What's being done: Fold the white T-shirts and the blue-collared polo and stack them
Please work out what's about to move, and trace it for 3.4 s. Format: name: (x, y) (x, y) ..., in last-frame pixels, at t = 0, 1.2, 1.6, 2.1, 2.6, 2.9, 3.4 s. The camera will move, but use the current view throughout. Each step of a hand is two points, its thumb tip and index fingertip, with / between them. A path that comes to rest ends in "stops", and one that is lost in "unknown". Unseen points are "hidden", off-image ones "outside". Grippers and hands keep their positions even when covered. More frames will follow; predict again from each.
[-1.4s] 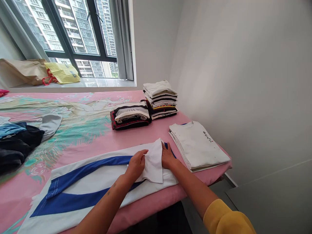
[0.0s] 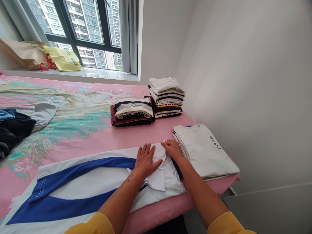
white polo shirt with blue collar: (105, 182) (105, 181) (105, 182) (105, 183) (104, 188) (103, 187) (105, 185)
left hand: (161, 160)/(155, 147) (158, 158)/(152, 145) (159, 158)/(151, 145) (161, 162)/(154, 148) (142, 181)/(148, 180) (136, 189)/(147, 186) (157, 180)/(153, 163)
right hand: (163, 143)/(164, 146) (156, 149)/(155, 145) (159, 151)/(160, 143) (175, 177)/(168, 172) (173, 180)/(168, 176) (174, 175)/(169, 171) (161, 157)/(161, 149)

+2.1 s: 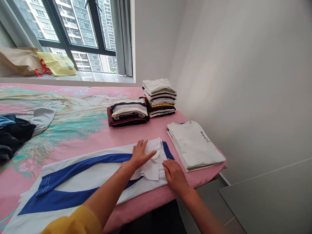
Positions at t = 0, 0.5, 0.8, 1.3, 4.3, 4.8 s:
white polo shirt with blue collar: (105, 175) (104, 180) (102, 179) (104, 177) (144, 164) (145, 165)
left hand: (155, 156)/(148, 144) (137, 172)/(143, 171) (132, 179)/(142, 177) (151, 172)/(148, 157) (157, 154)/(153, 146) (162, 158)/(158, 149)
right hand: (166, 167)/(161, 164) (165, 171)/(162, 167) (166, 165)/(162, 163) (155, 151)/(154, 145) unknown

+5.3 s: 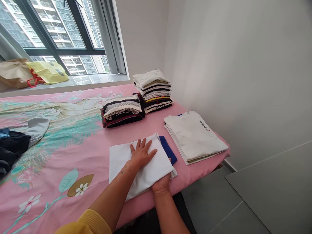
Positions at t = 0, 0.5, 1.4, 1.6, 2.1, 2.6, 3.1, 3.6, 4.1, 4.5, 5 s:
white polo shirt with blue collar: (140, 163) (140, 164) (138, 171) (137, 170) (135, 173) (73, 154) (81, 194) (77, 221) (98, 200) (98, 200) (94, 204)
left hand: (156, 150)/(151, 141) (165, 158)/(158, 142) (128, 214)/(127, 190) (112, 207)/(108, 192) (109, 204)/(106, 209) (8, 168)/(26, 153) outside outside (93, 233)/(88, 205) (94, 229)/(87, 203) outside

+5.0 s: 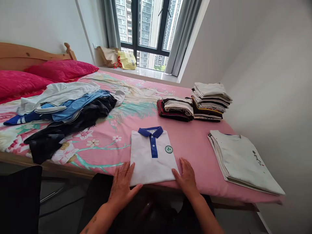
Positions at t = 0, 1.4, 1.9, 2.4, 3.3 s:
white polo shirt with blue collar: (153, 157) (153, 171) (153, 162) (217, 165) (250, 149)
left hand: (139, 182)/(135, 165) (136, 189)/(139, 187) (142, 177)/(141, 169) unknown
right hand: (173, 170)/(179, 160) (180, 184)/(175, 186) (180, 176)/(176, 170) (271, 166)/(248, 155) (276, 165)/(276, 166)

